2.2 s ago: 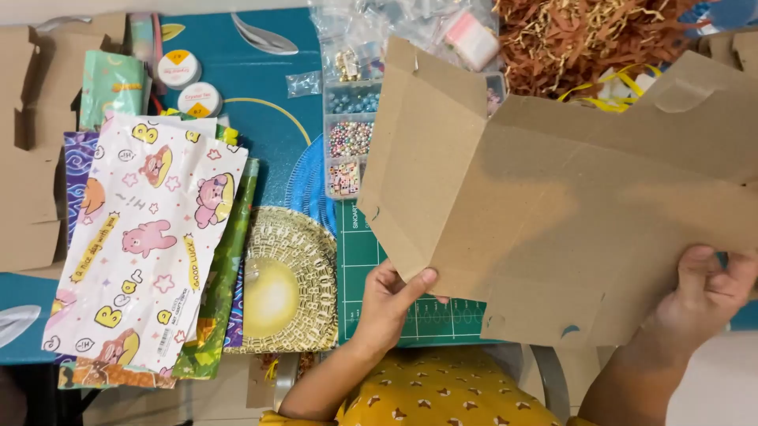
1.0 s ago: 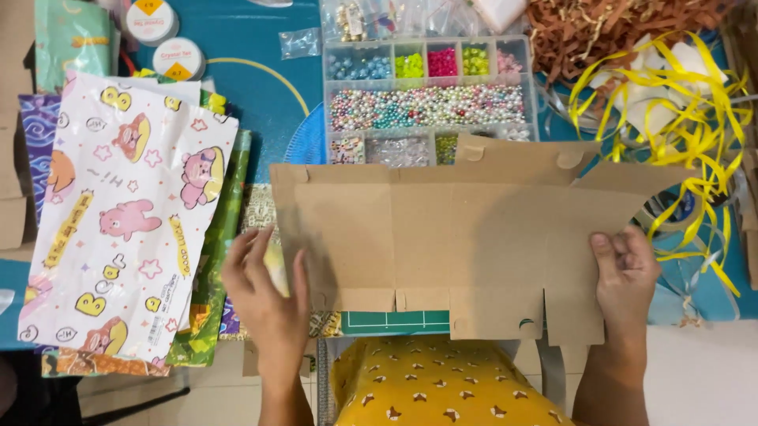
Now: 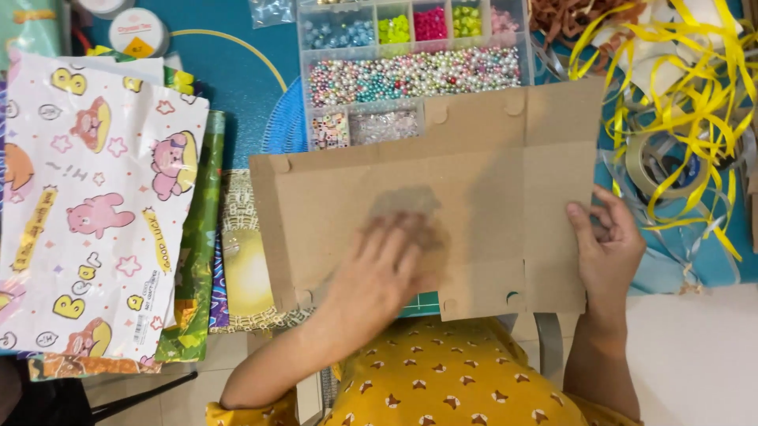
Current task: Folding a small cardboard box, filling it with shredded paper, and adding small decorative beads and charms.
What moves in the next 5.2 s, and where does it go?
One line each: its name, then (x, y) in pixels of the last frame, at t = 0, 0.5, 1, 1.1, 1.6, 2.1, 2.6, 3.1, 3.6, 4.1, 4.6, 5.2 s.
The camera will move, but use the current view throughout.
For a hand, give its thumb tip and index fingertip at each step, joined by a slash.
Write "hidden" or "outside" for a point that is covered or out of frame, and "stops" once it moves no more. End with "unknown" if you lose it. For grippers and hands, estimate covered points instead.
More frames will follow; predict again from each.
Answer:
brown cardboard box: (432, 213) (418, 223) (411, 227) (409, 225) (406, 230) (402, 231) (407, 230) (403, 233) (404, 234) (400, 238) (395, 239) (394, 239)
small clear bags of beads: hidden hidden hidden hidden hidden hidden hidden (533, 157) (533, 157) (555, 158) (574, 159) (581, 154)
left hand: (431, 281)/(423, 234) (451, 301)/(456, 288) (441, 267)/(428, 256) (439, 263)/(426, 250) (450, 288)/(494, 260) (475, 287)/(483, 244) (466, 283)/(493, 252) (485, 284)/(485, 244) (497, 287)/(494, 222) (493, 289)/(486, 225) (491, 287)/(482, 225) (488, 287)/(479, 222)
right hand: (573, 206)/(593, 188) (596, 276)/(552, 250) (573, 306)/(564, 271) (557, 303)/(558, 271) (531, 260)/(562, 231) (512, 311)/(513, 268) (531, 194)/(518, 173) (525, 198)/(519, 190) (549, 224)/(532, 209) (538, 169)/(500, 170) (621, 160)/(565, 150) (578, 202)/(586, 171)

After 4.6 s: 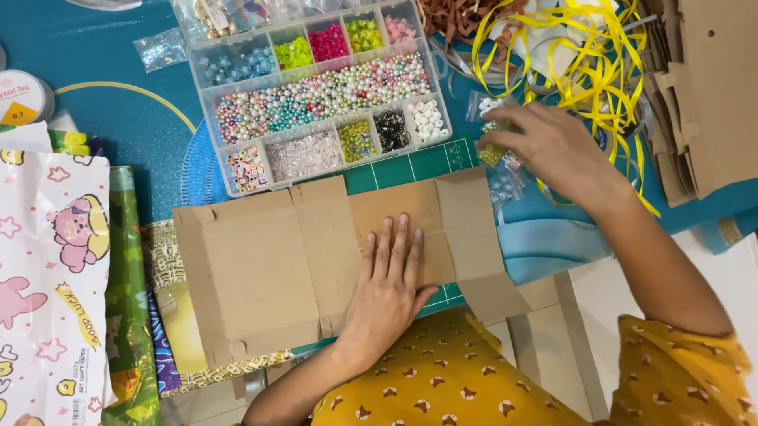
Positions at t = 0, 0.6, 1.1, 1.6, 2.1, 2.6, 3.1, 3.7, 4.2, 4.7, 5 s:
brown cardboard box: (340, 260) (338, 261) (341, 254) (343, 254) (338, 256) (352, 257) (347, 253) (352, 254) (350, 252) (322, 261) (314, 263)
left hand: (441, 288)/(421, 230) (439, 288)/(417, 228) (440, 286)/(422, 225) (440, 286)/(425, 225) (440, 286)/(442, 233) (444, 289)/(453, 243) (442, 290)/(442, 239) (458, 291)/(459, 240) (475, 297)/(457, 231) (416, 263)/(367, 206) (414, 262)/(392, 210)
right hand: (538, 143)/(486, 143) (508, 190)/(508, 160) (516, 315)/(500, 257) (462, 232)/(494, 131) (455, 235)/(461, 200) (467, 231)/(468, 207) (442, 297)/(452, 185) (532, 223)/(496, 178) (507, 237)/(472, 187) (457, 237)/(450, 195) (418, 245)/(411, 194)

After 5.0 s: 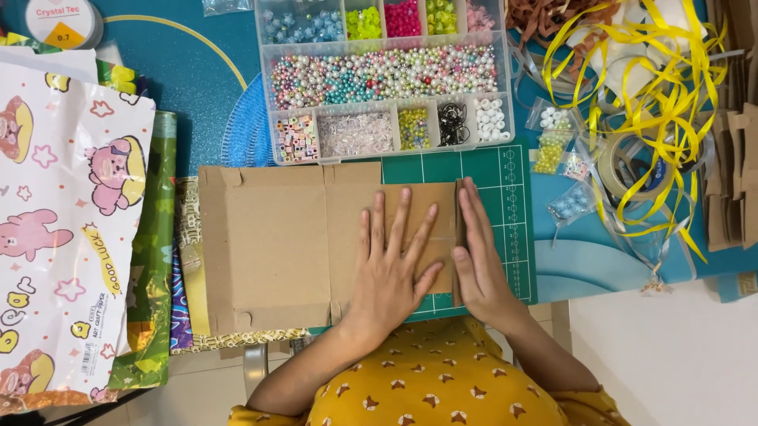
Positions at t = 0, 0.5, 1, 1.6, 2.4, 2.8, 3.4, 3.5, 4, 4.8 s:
brown cardboard box: (346, 245) (359, 244) (363, 246) (373, 244) (372, 241) (395, 245) stops
left hand: (447, 262)/(435, 204) (440, 268)/(460, 227) (458, 276)/(474, 241) (480, 287)/(485, 245) (390, 353)/(387, 255) (423, 333)/(415, 252) (415, 292)/(403, 240) (413, 294)/(401, 238) (426, 287)/(402, 209) (357, 306)/(348, 256)
right hand: (458, 245)/(460, 192) (502, 246)/(511, 213) (497, 232)/(519, 237) (511, 250)/(496, 230) (415, 250)/(439, 185) (445, 250)/(462, 195) (448, 237)/(440, 206) (439, 234)/(434, 210) (428, 243)/(413, 216) (412, 299)/(393, 214)

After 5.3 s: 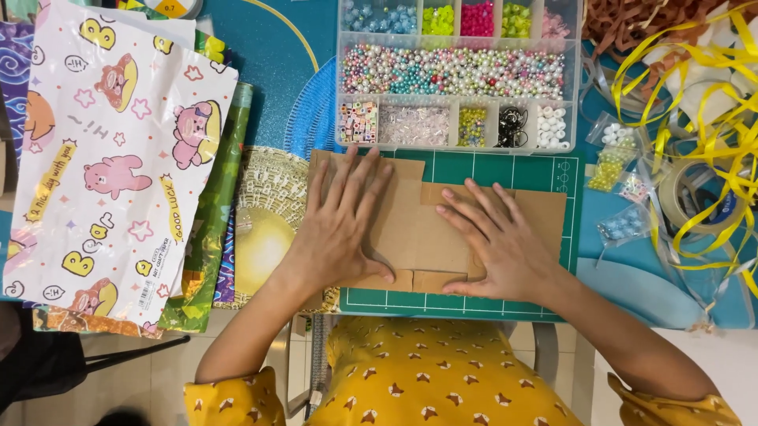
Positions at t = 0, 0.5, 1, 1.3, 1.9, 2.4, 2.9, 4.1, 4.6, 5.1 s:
brown cardboard box: (432, 235) (432, 235) (432, 234) (433, 236) (432, 234) (444, 236) (448, 237) (488, 241) (493, 243) (495, 236)
left hand: (392, 291)/(389, 164) (391, 286)/(391, 164) (415, 294)/(406, 196) (412, 295)/(394, 189) (389, 278)/(370, 184) (335, 250)/(325, 207) (320, 224)/(339, 184) (459, 295)/(458, 218) (515, 290)/(496, 213) (519, 284)/(497, 196)
right hand: (440, 292)/(436, 209) (441, 293)/(437, 207) (428, 300)/(409, 218) (413, 290)/(382, 250) (416, 288)/(386, 270) (416, 286)/(383, 266) (414, 285)/(382, 264) (488, 230)/(473, 213) (491, 211)/(499, 194) (550, 202)/(560, 183)

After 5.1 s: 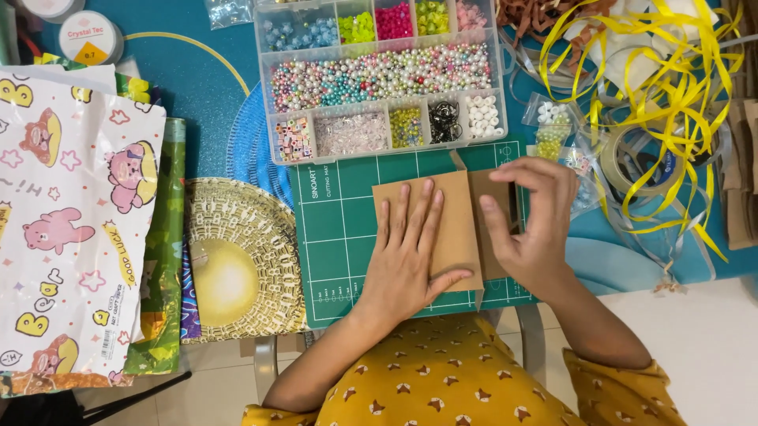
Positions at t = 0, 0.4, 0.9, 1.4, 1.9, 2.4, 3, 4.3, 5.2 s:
brown cardboard box: (444, 233) (445, 234) (433, 247) (427, 245) (431, 246) (428, 243) (427, 241) (431, 239) (393, 239)
left hand: (478, 275)/(443, 193) (456, 273)/(421, 197) (455, 283)/(422, 206) (471, 296)/(435, 209) (473, 298)/(440, 208) (466, 297)/(442, 215) (468, 289)/(452, 214) (445, 292)/(380, 206) (318, 283)/(279, 240)
right hand: (486, 193)/(492, 173) (492, 235)/(484, 222) (462, 249)/(463, 252) (449, 257)/(461, 260) (454, 286)/(474, 286) (444, 276)/(465, 277) (464, 259)/(461, 244) (418, 242)/(440, 173) (467, 252)/(501, 184)

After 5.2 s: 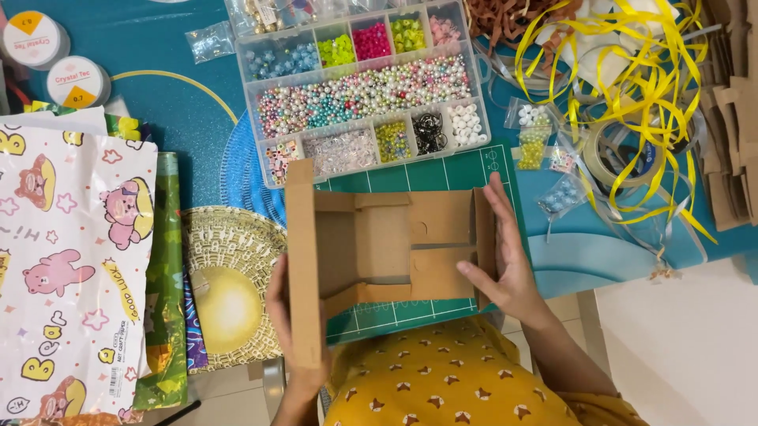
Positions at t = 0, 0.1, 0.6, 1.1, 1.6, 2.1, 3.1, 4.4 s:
brown cardboard box: (388, 252) (377, 256) (384, 255) (397, 250) (372, 241) (353, 237) (344, 236) (343, 245)
left hand: (318, 302)/(276, 263) (289, 312)/(225, 279) (360, 313)/(351, 281) (438, 294)/(423, 288) (425, 298)/(421, 292) (449, 291)/(457, 278) (453, 293)/(465, 276) (451, 294)/(469, 278)
right hand: (461, 258)/(488, 189) (455, 259)/(481, 191) (501, 241)/(504, 206) (551, 253)/(561, 216) (512, 294)/(496, 284) (487, 291)/(478, 283) (469, 290)/(462, 297) (465, 293)/(465, 289)

